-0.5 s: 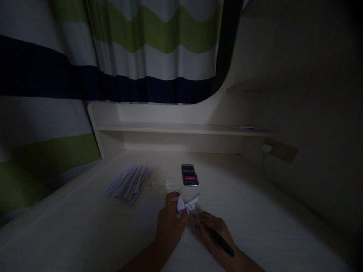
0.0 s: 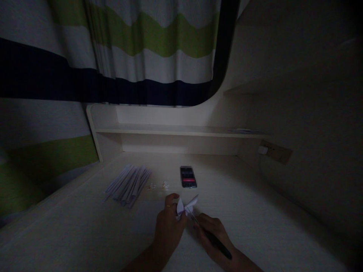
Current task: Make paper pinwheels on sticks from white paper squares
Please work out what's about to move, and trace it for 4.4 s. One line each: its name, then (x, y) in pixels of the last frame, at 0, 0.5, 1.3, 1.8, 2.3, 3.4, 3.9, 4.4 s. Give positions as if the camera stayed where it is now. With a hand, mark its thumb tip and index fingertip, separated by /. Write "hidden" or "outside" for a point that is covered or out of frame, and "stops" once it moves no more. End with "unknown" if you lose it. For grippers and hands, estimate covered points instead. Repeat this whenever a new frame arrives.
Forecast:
black-handled scissors: (208, 234) (206, 236) (206, 224) (207, 239) (210, 230) (207, 233) (209, 224) (210, 234)
right hand: (196, 227)/(192, 233) (195, 226)/(190, 229) (196, 215)/(194, 234) (195, 230)/(187, 224) (195, 222)/(191, 233) (195, 226)/(187, 221) (195, 215)/(194, 232) (196, 229)/(187, 221)

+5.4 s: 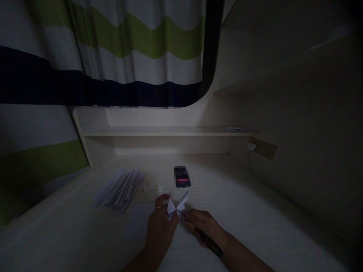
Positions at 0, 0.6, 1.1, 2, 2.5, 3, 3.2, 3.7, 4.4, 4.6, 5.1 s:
black-handled scissors: (200, 233) (196, 218) (200, 225) (196, 218) (197, 232) (197, 231) (197, 231) (194, 231) (196, 219) (196, 221) (196, 228)
right hand: (188, 226)/(180, 218) (187, 208)/(183, 227) (187, 217)/(181, 222) (190, 206)/(183, 222) (188, 222)/(181, 213) (188, 222)/(181, 213) (187, 221)/(180, 214) (187, 222)/(179, 215) (188, 211)/(184, 225) (186, 214)/(183, 225) (185, 218)/(181, 223)

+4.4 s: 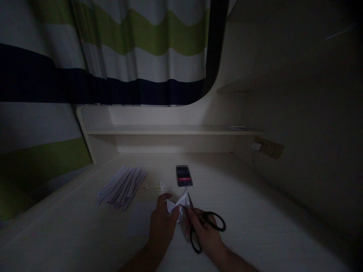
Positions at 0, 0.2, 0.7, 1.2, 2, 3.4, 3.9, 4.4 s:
white paper pinwheel: (178, 206) (179, 206) (179, 205) (179, 205) (151, 184) (148, 184) (150, 186) (170, 198)
black-handled scissors: (197, 219) (198, 222) (197, 229) (195, 220) (196, 216) (180, 241) stops
left hand: (177, 205)/(171, 197) (176, 205)/(169, 197) (177, 205)/(169, 197) (177, 204)/(171, 197) (150, 183)/(143, 183) (145, 185)/(140, 185) (148, 186)/(143, 186) (169, 198)/(163, 195)
right hand: (189, 210)/(185, 225) (187, 214)/(185, 225) (186, 217)/(182, 223) (186, 211)/(184, 225) (201, 215)/(197, 215) unknown

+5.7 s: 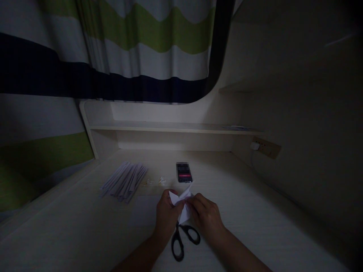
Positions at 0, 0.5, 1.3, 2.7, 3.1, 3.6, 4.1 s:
white paper pinwheel: (183, 202) (183, 202) (184, 199) (187, 201) (190, 200) (189, 201) (184, 200)
left hand: (184, 201)/(177, 196) (183, 202)/(179, 196) (183, 201)/(184, 200) (184, 204)/(187, 202) (184, 205)/(187, 202) (185, 206)/(188, 203) (183, 199)/(181, 199)
right hand: (190, 205)/(186, 202) (190, 204)/(186, 203) (190, 205)/(185, 201) (192, 205)/(192, 205) (195, 216)/(184, 212) (192, 206)/(193, 208) (191, 206)/(188, 200)

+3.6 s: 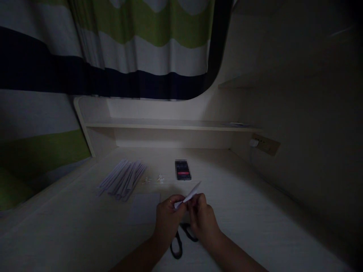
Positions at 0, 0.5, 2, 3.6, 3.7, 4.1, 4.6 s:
white paper pinwheel: (188, 198) (183, 198) (189, 201) (193, 199) (193, 199) (193, 197) (198, 204)
rolled white paper stick: hidden hidden hidden hidden hidden (138, 166) (164, 214)
left hand: (184, 204)/(187, 200) (182, 196)/(180, 197) (190, 206)/(185, 193) (137, 171)/(135, 168) (138, 172)/(136, 169) (143, 167)/(142, 166) (168, 180)/(173, 182)
right hand: (191, 203)/(192, 205) (190, 203)/(187, 198) (194, 200)/(194, 201) (196, 194)/(195, 195) (195, 195)/(194, 195) (195, 196)/(192, 192) (200, 208)/(198, 200)

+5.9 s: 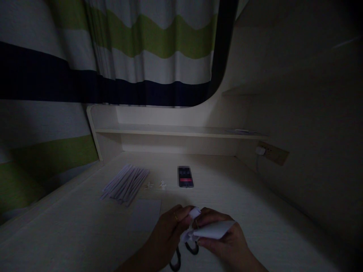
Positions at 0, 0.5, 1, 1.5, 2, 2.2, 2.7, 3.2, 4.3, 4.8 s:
white paper pinwheel: (207, 232) (204, 229) (199, 224) (199, 221) (199, 217) (202, 218) (204, 223) (205, 227) (204, 234) (206, 232)
rolled white paper stick: (190, 218) (190, 219) (191, 216) (183, 224) (178, 231) (180, 227) (186, 227) (185, 242) (190, 239) (191, 256)
left hand: (189, 219)/(195, 224) (189, 220)/(195, 227) (189, 223)/(193, 232) (187, 213)/(191, 218) (189, 212)/(194, 217) (190, 213)/(191, 223) (191, 220)/(189, 225) (191, 226)/(190, 232) (187, 233)/(198, 229) (192, 236)/(202, 237)
right hand: (197, 243)/(196, 229) (198, 240)/(197, 227) (199, 233)/(198, 220) (203, 223)/(216, 211) (204, 225)/(198, 219) (207, 224)/(202, 223) (208, 229)/(205, 232) (210, 233)/(205, 235) (206, 240)/(202, 246) unknown

